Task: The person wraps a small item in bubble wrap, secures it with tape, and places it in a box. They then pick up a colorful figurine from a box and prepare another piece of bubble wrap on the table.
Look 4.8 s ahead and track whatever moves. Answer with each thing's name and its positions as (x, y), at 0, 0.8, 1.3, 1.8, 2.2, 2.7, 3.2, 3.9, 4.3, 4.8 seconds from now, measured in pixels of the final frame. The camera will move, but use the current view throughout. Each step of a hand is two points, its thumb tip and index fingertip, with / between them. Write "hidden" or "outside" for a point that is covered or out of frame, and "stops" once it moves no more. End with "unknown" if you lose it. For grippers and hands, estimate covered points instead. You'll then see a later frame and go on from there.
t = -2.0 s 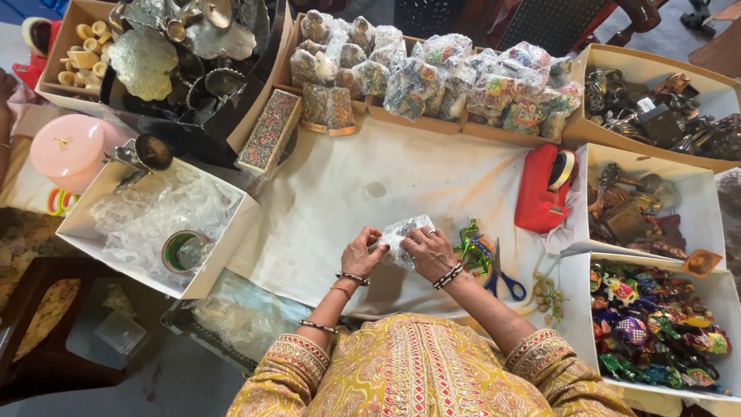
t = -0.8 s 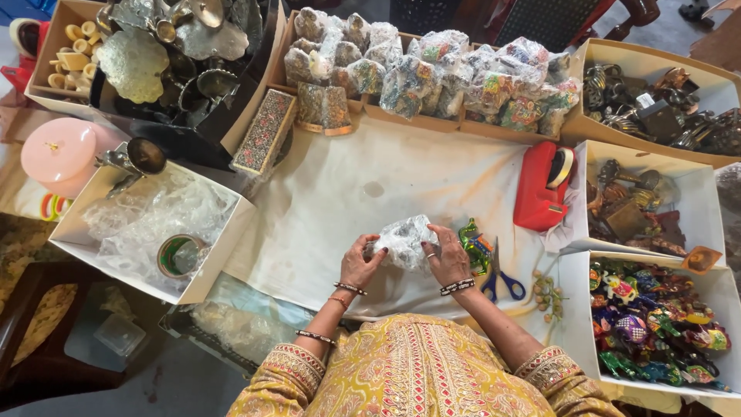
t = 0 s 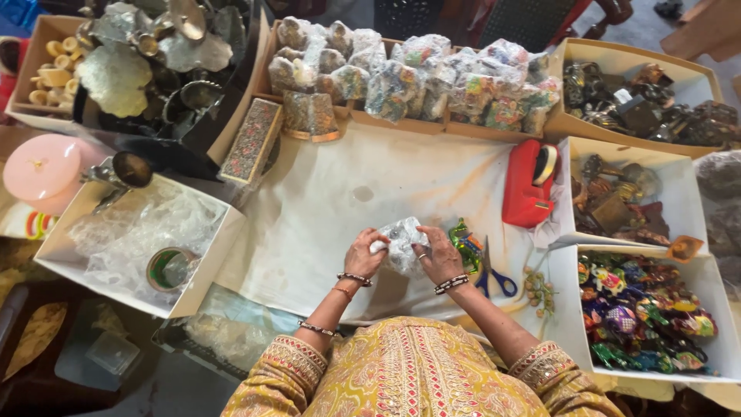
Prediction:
left hand: (386, 250)/(387, 242) (388, 249)/(390, 243) (388, 250)/(391, 244) (389, 250)/(391, 243) (388, 249)/(390, 242) (387, 249)/(390, 241) (387, 250)/(390, 242) (387, 250)/(390, 243) (384, 249)/(382, 236) (383, 234)/(374, 224)
right hand: (415, 245)/(420, 226) (549, 191)/(552, 196) (551, 195)/(552, 198) (540, 215)/(538, 222) (529, 218)/(529, 215) (396, 247)/(403, 244) (397, 249)/(409, 237) (408, 236)/(410, 224) (409, 260)/(415, 237) (415, 271)/(407, 238)

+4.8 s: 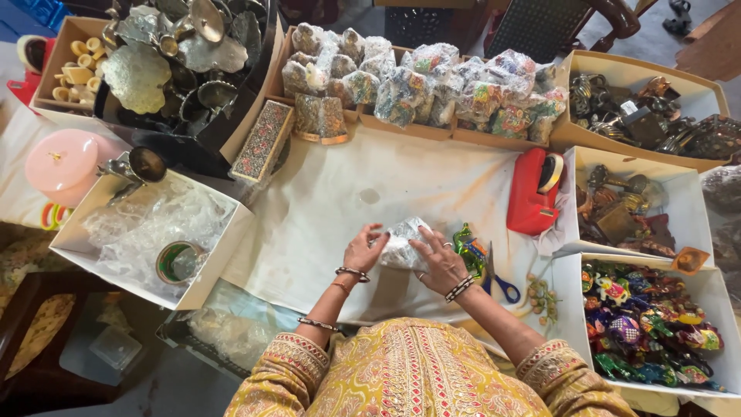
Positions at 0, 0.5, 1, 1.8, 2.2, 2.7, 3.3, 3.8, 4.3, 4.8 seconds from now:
bubble-wrapped small item: (404, 243) (400, 259) (370, 236) (324, 208) (326, 208) (329, 210) (329, 211) (280, 133) (279, 98) (284, 97)
left hand: (387, 236)/(379, 225) (380, 242)/(383, 232) (365, 240)/(359, 229) (335, 221)/(317, 206) (335, 221)/(315, 207) (338, 222)/(317, 206) (343, 224)/(319, 210) (294, 146)/(260, 128) (296, 108)/(260, 90) (298, 108)/(259, 90)
right hand: (419, 273)/(412, 240) (426, 258)/(411, 255) (410, 250)/(415, 237) (415, 276)/(418, 247) (417, 276)/(418, 249) (421, 278)/(419, 257) (423, 277)/(421, 258) (425, 281)/(423, 262) stops

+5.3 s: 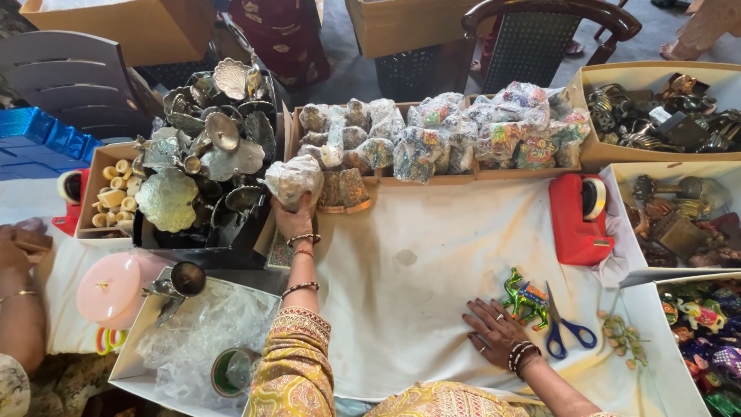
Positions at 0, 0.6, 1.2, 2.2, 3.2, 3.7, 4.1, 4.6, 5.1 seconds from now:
left hand: (310, 192)/(278, 186) (304, 191)/(274, 188) (301, 199)/(273, 201) (302, 195)/(274, 203) (320, 212)/(291, 188) (394, 275)/(382, 248) (400, 283)/(387, 257) (403, 293)/(390, 268) (408, 300)/(390, 279)
right hand: (472, 334)/(464, 314) (472, 336)/(466, 316) (472, 336)/(465, 315) (473, 335)/(466, 315) (472, 335)/(466, 316) (473, 335)/(466, 315) (473, 335)/(467, 315) (476, 327)/(462, 312) (628, 309)/(632, 294)

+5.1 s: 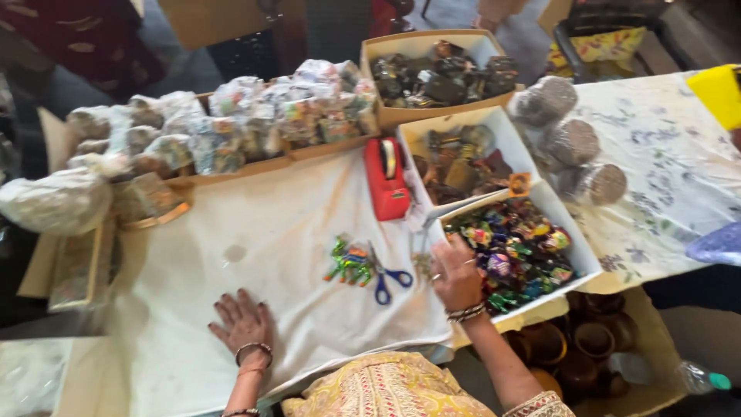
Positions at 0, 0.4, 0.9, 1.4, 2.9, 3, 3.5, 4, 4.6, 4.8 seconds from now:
purple painted figurine: (497, 265) (487, 259) (490, 251) (482, 262) (491, 263) stops
right hand: (433, 259)/(433, 246) (491, 242)/(500, 230) (481, 263)/(491, 234) (476, 272)/(489, 244) (528, 268)/(541, 246) (535, 265)/(542, 246) (552, 231)/(552, 221) (533, 270)/(535, 261) (535, 266)/(544, 261) (519, 263)/(530, 264)

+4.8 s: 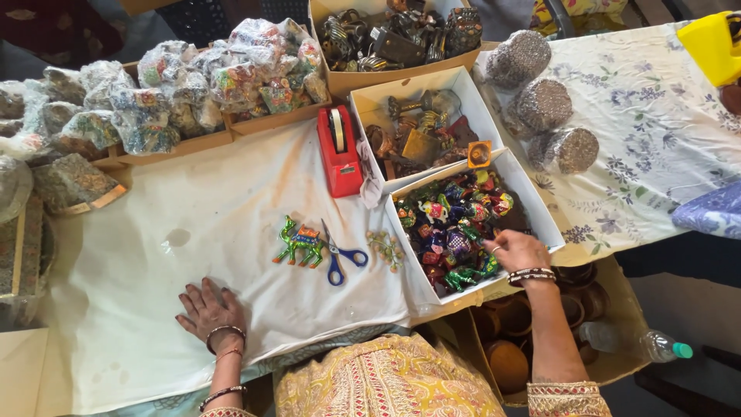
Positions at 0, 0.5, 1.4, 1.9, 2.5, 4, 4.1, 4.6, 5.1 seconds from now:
green painted camel figurine: (300, 242) (300, 242) (300, 242) (300, 242) (300, 242) (300, 242) (300, 242) (310, 250) (287, 263)
left hand: (226, 292)/(204, 279) (226, 292)/(204, 279) (227, 291)/(204, 278) (226, 290)/(204, 277) (226, 288)/(204, 275) (248, 288)/(223, 270) (254, 295)/(234, 272) (153, 376)/(120, 370) (198, 381)/(182, 381)
right hand: (488, 242)/(500, 242) (448, 283)/(452, 265) (425, 217)/(428, 209) (421, 211)/(418, 201) (433, 187)/(441, 177) (326, 303)/(321, 289) (325, 286)/(321, 269) (322, 271)/(320, 238) (305, 281)/(302, 248)

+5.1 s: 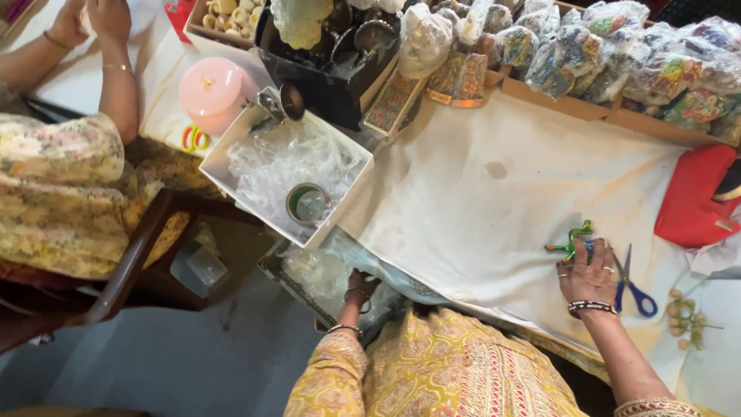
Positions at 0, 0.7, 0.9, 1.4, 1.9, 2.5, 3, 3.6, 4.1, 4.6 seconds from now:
clear bubble wrap piece: hidden hidden (354, 309) (418, 244) (445, 253) (467, 253) (427, 245) (429, 257) (486, 229) (477, 237)
crumpled bubble wrap strip: hidden hidden hidden (374, 308) (381, 335) (374, 329) (366, 308) (387, 309) (332, 287) (348, 301)
left hand: (383, 277)/(368, 267) (346, 276)/(344, 275) (337, 303)/(340, 295) (384, 249)/(385, 236) (412, 307)/(413, 284) (397, 313)/(407, 304) (393, 280)/(402, 271) (410, 286)/(427, 273) (332, 266)/(328, 257) (327, 267)/(308, 265)
right hand: (558, 266)/(578, 237) (550, 264)/(568, 233) (543, 256)/(566, 229) (416, 271)/(415, 247) (450, 257)/(442, 252) (478, 256)/(472, 257) (486, 244)/(507, 213) (452, 261)/(447, 264) (520, 242)/(517, 243) (505, 257)/(502, 259)

